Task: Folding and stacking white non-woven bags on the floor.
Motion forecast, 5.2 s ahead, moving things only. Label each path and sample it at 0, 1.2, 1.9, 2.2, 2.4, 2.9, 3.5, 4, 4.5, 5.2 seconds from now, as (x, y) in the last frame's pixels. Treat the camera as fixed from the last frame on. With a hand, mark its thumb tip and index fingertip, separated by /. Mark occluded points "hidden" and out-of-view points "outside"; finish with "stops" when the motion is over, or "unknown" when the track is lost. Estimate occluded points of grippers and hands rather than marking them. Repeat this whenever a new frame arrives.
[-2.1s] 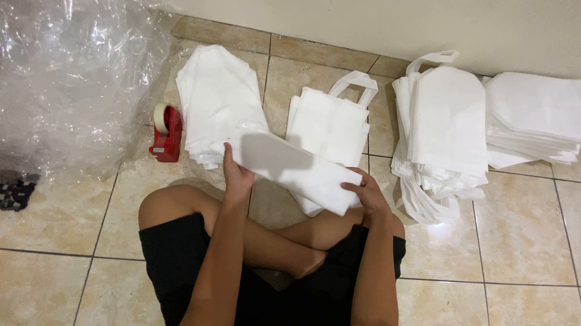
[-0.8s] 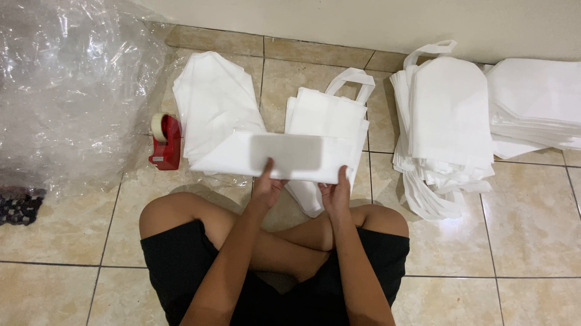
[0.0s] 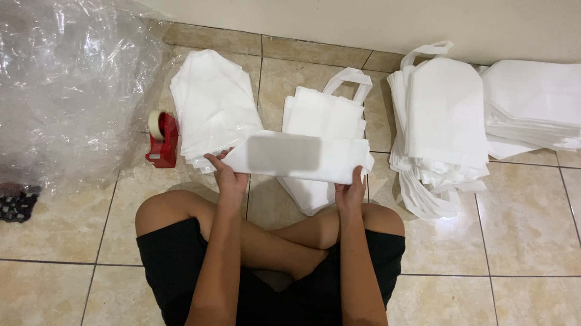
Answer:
white non-woven bag: (296, 157) (280, 157) (304, 234) (308, 243) (297, 235) (256, 238) (283, 170) (265, 245) (250, 234) (250, 218)
left hand: (206, 154)/(222, 158) (288, 171)/(277, 161) (272, 158)/(274, 158) (258, 156)/(265, 157) (283, 171)/(289, 175) (286, 223)/(285, 191) (219, 171)/(211, 142) (221, 152)/(218, 150) (218, 150)/(217, 149) (225, 158)/(214, 154)
right hand: (362, 161)/(356, 157) (303, 193)/(300, 179) (299, 210)/(298, 200) (305, 228)/(302, 213) (300, 215)/(320, 186) (296, 246)/(266, 214) (292, 187)/(299, 174) (254, 210)/(235, 187) (243, 183)/(233, 161) (232, 158)/(251, 154)

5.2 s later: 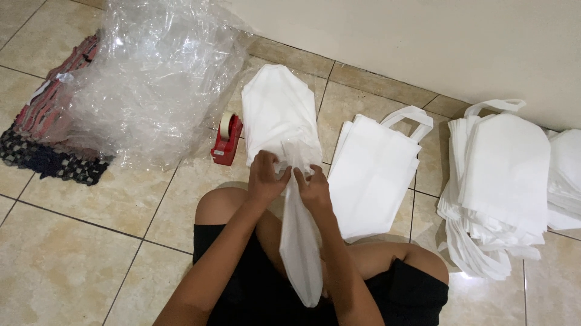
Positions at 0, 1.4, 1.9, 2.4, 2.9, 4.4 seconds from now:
white non-woven bag: (300, 231) (299, 224) (294, 225) (299, 218) (298, 212) (297, 168)
left hand: (289, 168)/(280, 162) (263, 178)/(252, 159) (265, 165)/(264, 163) (264, 169)/(265, 170) (277, 172)/(275, 173) (282, 169)/(277, 168)
right hand: (296, 170)/(310, 169) (328, 223)/(331, 203) (320, 229)/(330, 207) (322, 230)/(333, 203) (324, 221)/(330, 201) (323, 206)/(326, 199)

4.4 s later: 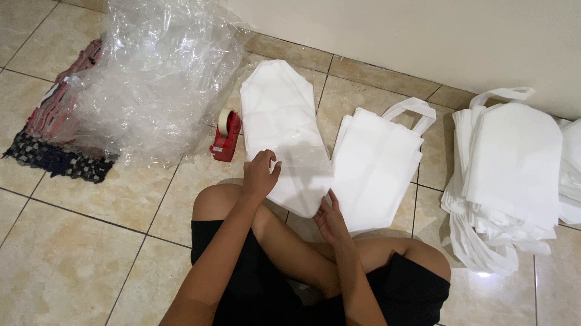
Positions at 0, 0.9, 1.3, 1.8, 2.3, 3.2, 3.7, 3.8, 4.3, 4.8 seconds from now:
white non-woven bag: (296, 163) (287, 133) (283, 128) (282, 123) (280, 115) stops
white non-woven bag: (375, 172) (375, 172) (375, 172) (375, 172) (375, 172) (375, 172) (371, 170) (372, 172) (368, 178) (362, 179)
left hand: (278, 163)/(274, 163) (280, 166)/(280, 166) (281, 167)/(280, 164) (286, 167)/(283, 166) (307, 211)/(303, 206) (293, 185)/(296, 170) (332, 212)/(340, 196) (334, 214)/(342, 201) (327, 215)/(330, 214) (320, 215)/(329, 206)
right hand: (322, 200)/(325, 193) (297, 181)/(309, 180) (295, 176)/(304, 175) (291, 171)/(292, 172) (296, 185)/(302, 184) (341, 230)/(355, 214) (345, 220)/(343, 214) (342, 219)/(342, 214) (340, 199)/(336, 184) (394, 159)/(410, 148)

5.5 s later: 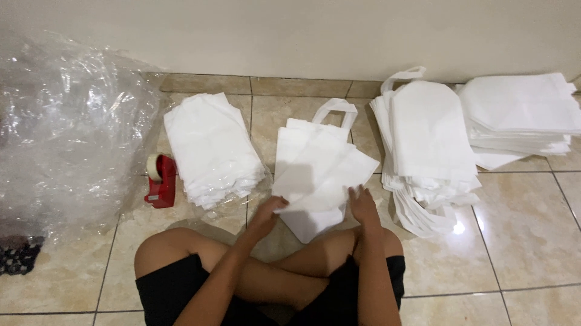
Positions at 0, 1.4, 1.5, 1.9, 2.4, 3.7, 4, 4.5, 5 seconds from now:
white non-woven bag: (325, 178) (314, 171) (310, 174) (315, 192) (307, 190) (302, 193) (301, 197) stops
left hand: (280, 210)/(285, 206) (251, 188)/(253, 187) (253, 190)/(252, 188) (266, 204)/(259, 196) (260, 199)/(255, 191) (246, 199)/(244, 196) (244, 200)/(241, 195) stops
right hand: (348, 188)/(361, 186) (366, 188)/(388, 173) (366, 188)/(389, 176) (318, 209)/(321, 190) (303, 202)/(306, 186) (298, 194)/(303, 174) (313, 198)/(322, 182) (378, 188)/(389, 182) (383, 195)/(412, 199)

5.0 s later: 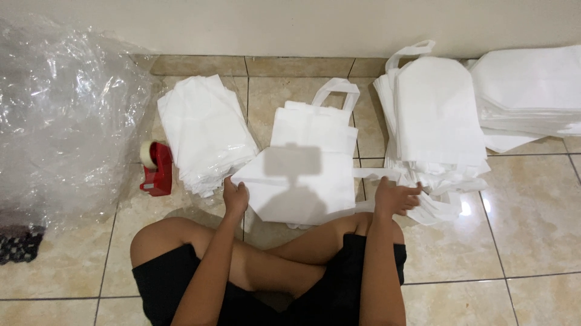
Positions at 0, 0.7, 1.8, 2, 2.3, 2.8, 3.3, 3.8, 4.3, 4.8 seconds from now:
white non-woven bag: (299, 185) (314, 183) (283, 187) (279, 189) (281, 192) (283, 194) (285, 199) (318, 181) (301, 188) (300, 190)
left hand: (241, 183)/(235, 177) (268, 193)/(276, 178) (272, 193)/(272, 187) (277, 200)/(278, 195) (279, 219)/(276, 184) (277, 215)/(279, 195) (251, 191)/(236, 181) (254, 183)/(254, 184) (253, 202)/(254, 189) (253, 191)/(252, 178)
right hand: (384, 180)/(414, 184) (315, 176)/(328, 176) (295, 196)/(294, 192) (280, 212)/(284, 204) (283, 206)/(284, 184) (295, 193)/(314, 178) (314, 190)/(340, 164) (349, 173)/(359, 166) (356, 198)/(344, 191) (345, 202)/(353, 174)

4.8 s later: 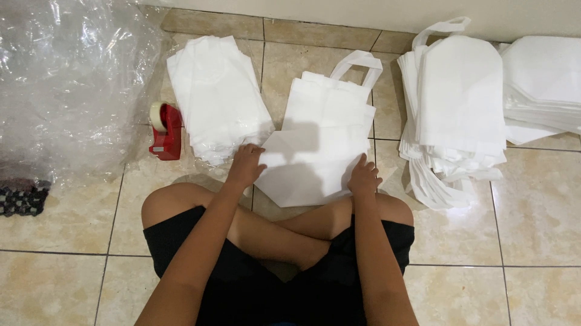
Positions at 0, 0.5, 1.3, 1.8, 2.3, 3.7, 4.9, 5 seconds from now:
white non-woven bag: (310, 167) (312, 167) (316, 172) (315, 173) (310, 174) (318, 165) (308, 150) (306, 154)
left hand: (263, 164)/(263, 150) (264, 166)/(270, 157) (266, 177)/(275, 179) (266, 177)/(274, 177) (282, 186)/(285, 178) (283, 182)/(278, 168) (249, 163)/(260, 158) (255, 172)/(263, 163)
right hand: (355, 182)/(365, 155) (352, 181)/(366, 153) (318, 162)/(312, 145) (318, 162)/(316, 154) (290, 199)/(305, 187) (323, 165)/(324, 155) (388, 153)/(374, 149) (376, 157)/(372, 153)

